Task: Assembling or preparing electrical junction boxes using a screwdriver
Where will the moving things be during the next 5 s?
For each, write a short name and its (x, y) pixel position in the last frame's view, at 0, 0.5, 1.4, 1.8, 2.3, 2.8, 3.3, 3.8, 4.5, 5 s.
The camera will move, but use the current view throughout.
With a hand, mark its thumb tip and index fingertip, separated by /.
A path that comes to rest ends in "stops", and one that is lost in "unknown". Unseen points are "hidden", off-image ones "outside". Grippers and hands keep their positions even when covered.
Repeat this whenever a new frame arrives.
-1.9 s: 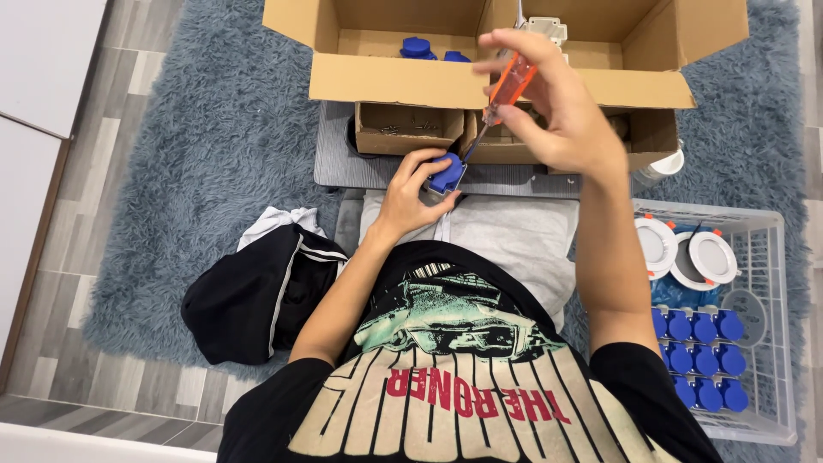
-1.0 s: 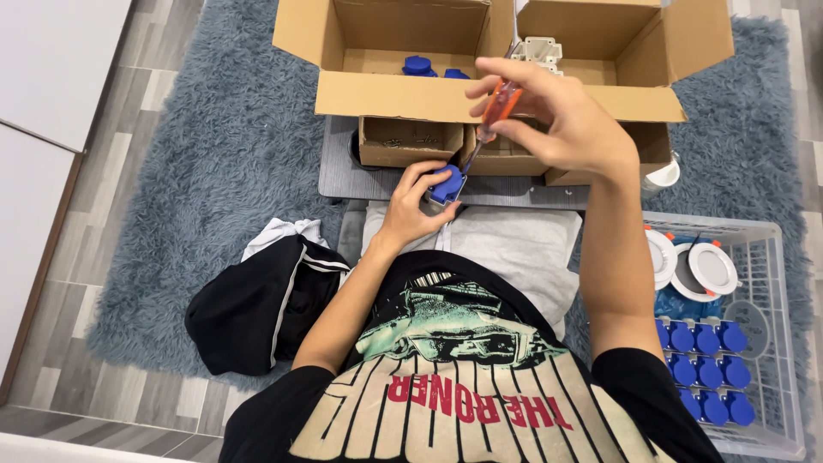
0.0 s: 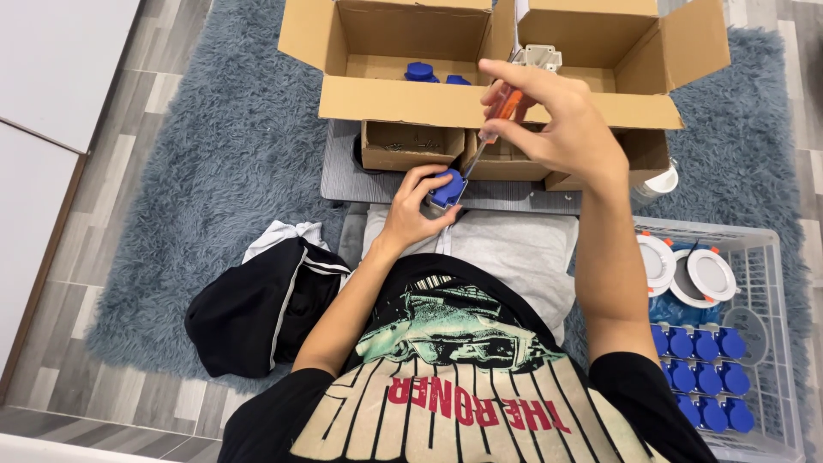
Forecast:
right hand: (487, 130)/(483, 68) (482, 129)/(487, 73) (478, 137)/(480, 68) (482, 131)/(482, 77) (507, 144)/(484, 77) (474, 111)/(498, 69) (493, 139)/(489, 79) (509, 143)/(492, 71) (487, 138)/(484, 70) (478, 114)/(496, 75)

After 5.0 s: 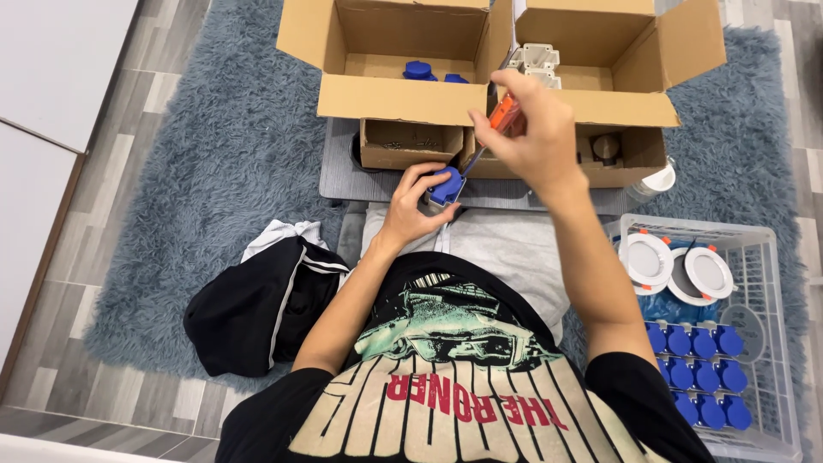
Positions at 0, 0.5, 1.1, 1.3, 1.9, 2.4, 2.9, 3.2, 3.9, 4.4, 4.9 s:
orange-handled screwdriver: (492, 130) (482, 137) (483, 129) (486, 124) (521, 115) (464, 137) (470, 139) (474, 136) (505, 134) (540, 145) (542, 149)
left hand: (456, 207)/(449, 175) (455, 207)/(448, 176) (456, 208)/(449, 176) (456, 207)/(449, 176) (457, 207)/(449, 176) (464, 203)/(452, 175) (459, 210)/(454, 173) (465, 210)/(449, 174) (458, 195)/(432, 165) (421, 161)/(420, 136) (429, 163)/(429, 149)
right hand: (478, 113)/(496, 74) (488, 148)/(483, 91) (484, 139)/(488, 76) (473, 128)/(496, 73) (518, 109)/(573, 61) (468, 135)/(495, 101) (471, 132)/(493, 99) (477, 130)/(498, 96) (511, 130)/(548, 96) (583, 134)/(633, 112) (585, 139)/(629, 118)

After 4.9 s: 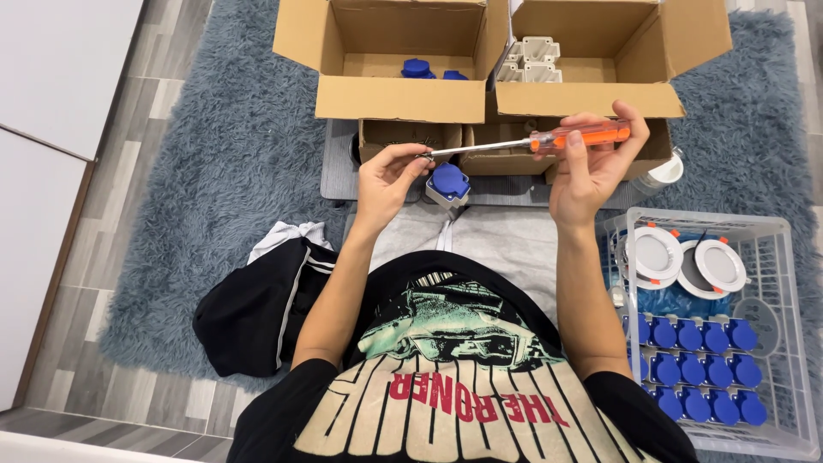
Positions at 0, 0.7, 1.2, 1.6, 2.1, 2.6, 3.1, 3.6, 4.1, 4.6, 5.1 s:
orange-handled screwdriver: (538, 141) (556, 136) (553, 141) (551, 146) (550, 153) (560, 150) (558, 130) (506, 118) (489, 118) (494, 120) (489, 128)
small metal screw: (427, 154) (446, 139) (441, 143) (440, 151) (438, 156) (448, 174) (471, 176) (459, 173) stops
left hand: (425, 160)/(425, 146) (419, 134)/(419, 129) (437, 149)/(436, 146) (440, 155)/(438, 153) (440, 164)/(435, 155) (447, 184)/(447, 171) (457, 210)/(451, 164) (459, 204)/(453, 174) stops
right hand: (581, 130)/(626, 106) (604, 129)/(653, 112) (603, 133)/(652, 114) (599, 139)/(648, 117) (596, 152)/(650, 126) (588, 142)/(664, 98) (572, 114)/(633, 81) (511, 109)/(538, 64) (487, 114)/(501, 62) (497, 111)/(519, 56) (491, 124)/(504, 68)

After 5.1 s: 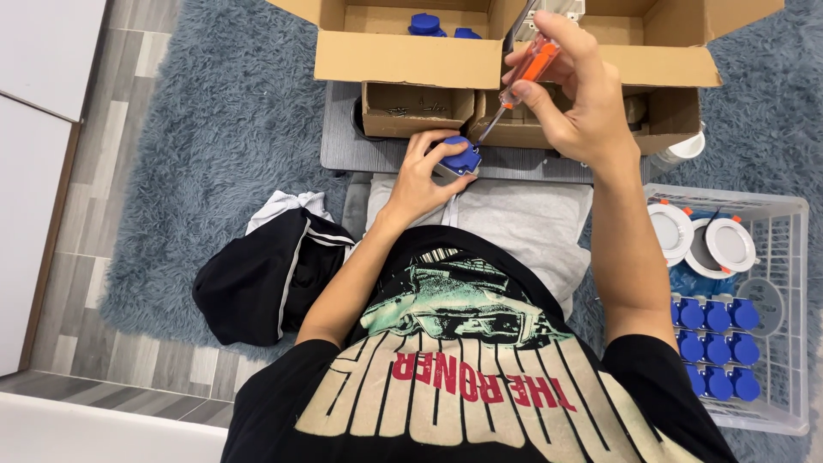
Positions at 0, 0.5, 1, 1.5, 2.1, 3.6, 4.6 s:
right hand: (516, 85)/(539, 18) (489, 82)/(512, 21) (512, 104)/(498, 23) (479, 83)/(493, 22) (478, 83)/(496, 26) (490, 90)/(498, 21) (491, 84)/(519, 11)

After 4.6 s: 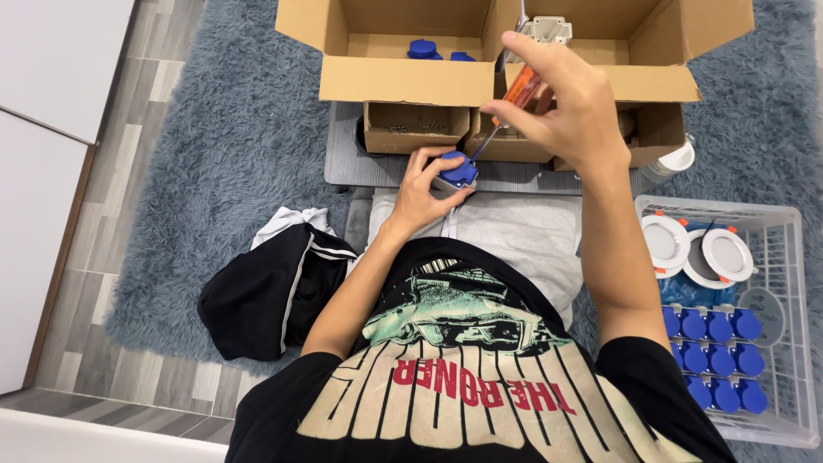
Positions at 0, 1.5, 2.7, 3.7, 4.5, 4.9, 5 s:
orange-handled screwdriver: (507, 109) (493, 142) (493, 141) (506, 144) (527, 138) (455, 243) (459, 242)
right hand: (484, 105)/(506, 39) (471, 95)/(500, 58) (480, 117)/(497, 66) (489, 108)/(530, 64) (512, 111)/(575, 61) (443, 243)/(422, 220) (442, 245)/(422, 219)

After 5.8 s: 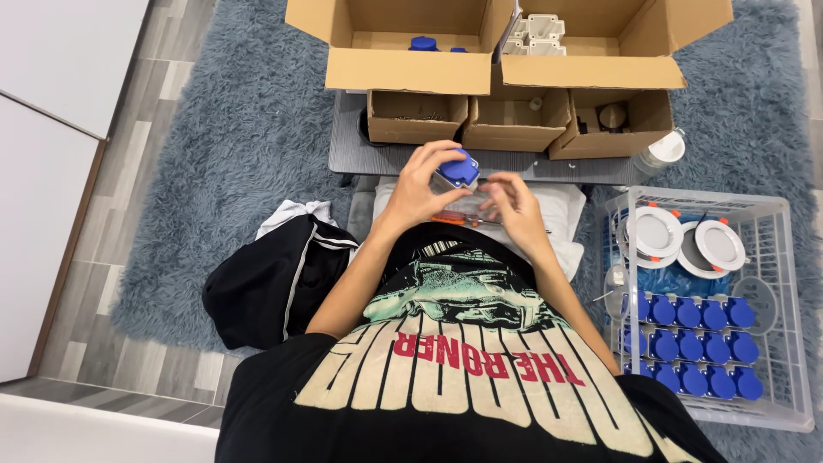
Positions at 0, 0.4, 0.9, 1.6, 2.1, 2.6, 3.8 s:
blue-capped white junction box: (457, 171) (472, 192) (473, 199) (473, 191) (467, 191) (486, 201) (471, 207)
left hand: (472, 193)/(466, 158) (482, 211)/(482, 177) (481, 219)/(485, 186) (475, 205)/(464, 167) (470, 220)/(471, 168) (472, 229)/(480, 178) (474, 223)/(476, 185)
right hand: (493, 187)/(487, 175) (498, 189)/(485, 175) (495, 197)/(485, 181) (486, 205)/(503, 171) (492, 209)/(487, 182) (511, 199)/(500, 175) (478, 228)/(488, 191)

